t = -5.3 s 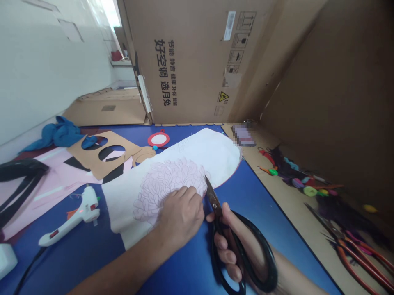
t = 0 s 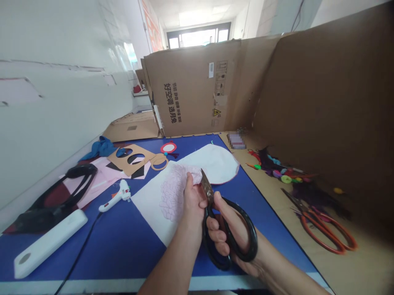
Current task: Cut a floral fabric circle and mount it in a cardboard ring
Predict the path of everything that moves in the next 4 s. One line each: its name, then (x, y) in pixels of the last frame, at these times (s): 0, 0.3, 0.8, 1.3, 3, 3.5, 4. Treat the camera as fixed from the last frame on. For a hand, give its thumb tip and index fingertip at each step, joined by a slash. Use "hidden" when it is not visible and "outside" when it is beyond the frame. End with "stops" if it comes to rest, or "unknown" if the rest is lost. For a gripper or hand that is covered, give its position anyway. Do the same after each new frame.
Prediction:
black-handled scissors: (219, 219) (205, 203) (190, 201) (194, 199) stops
right hand: (212, 190)/(206, 206) (201, 178)/(192, 194) (187, 182)/(179, 193) (192, 181)/(183, 194) (189, 183)/(184, 194) stops

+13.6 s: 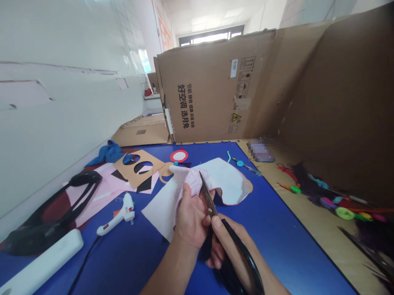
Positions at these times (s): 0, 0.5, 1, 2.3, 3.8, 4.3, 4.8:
black-handled scissors: (222, 231) (221, 232) (218, 235) (216, 237) (218, 233) stops
right hand: (210, 215)/(204, 231) (210, 217)/(203, 230) (207, 222)/(200, 236) (207, 226)/(195, 236) (208, 222)/(197, 233) (208, 222)/(197, 232) (207, 225)/(198, 234)

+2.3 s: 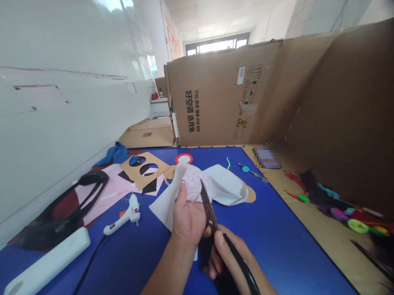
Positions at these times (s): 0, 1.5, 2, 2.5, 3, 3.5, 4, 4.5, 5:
black-handled scissors: (222, 243) (225, 239) (225, 238) (224, 239) (226, 236) stops
left hand: (184, 183)/(193, 173) (185, 183)/(197, 173) (185, 183)/(199, 175) (185, 183)/(198, 175) (186, 183)/(199, 174) (187, 182)/(202, 175) (187, 183)/(200, 174) (187, 182)/(199, 174) (185, 182)/(197, 173)
right hand: (214, 230)/(201, 240) (215, 226)/(203, 237) (215, 227)/(203, 237) (213, 229)/(203, 238) (219, 232)/(205, 240) (219, 227)/(206, 237) (217, 224)/(205, 234) stops

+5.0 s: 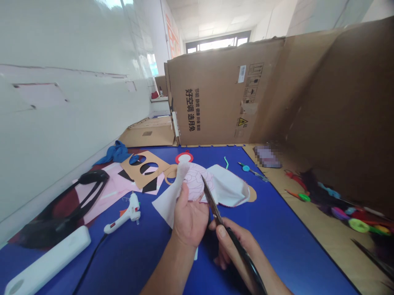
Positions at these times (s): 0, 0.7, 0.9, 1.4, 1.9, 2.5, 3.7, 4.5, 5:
black-handled scissors: (227, 233) (228, 231) (228, 231) (228, 231) (228, 231) (229, 229) (229, 229) (234, 228) (237, 227)
right hand: (215, 225)/(205, 229) (216, 224)/(208, 231) (217, 223)/(211, 235) (216, 224)/(211, 235) (219, 223)/(209, 231) (219, 223)/(209, 230) (218, 222)/(212, 232) (224, 220)/(215, 227) (229, 220)/(217, 228)

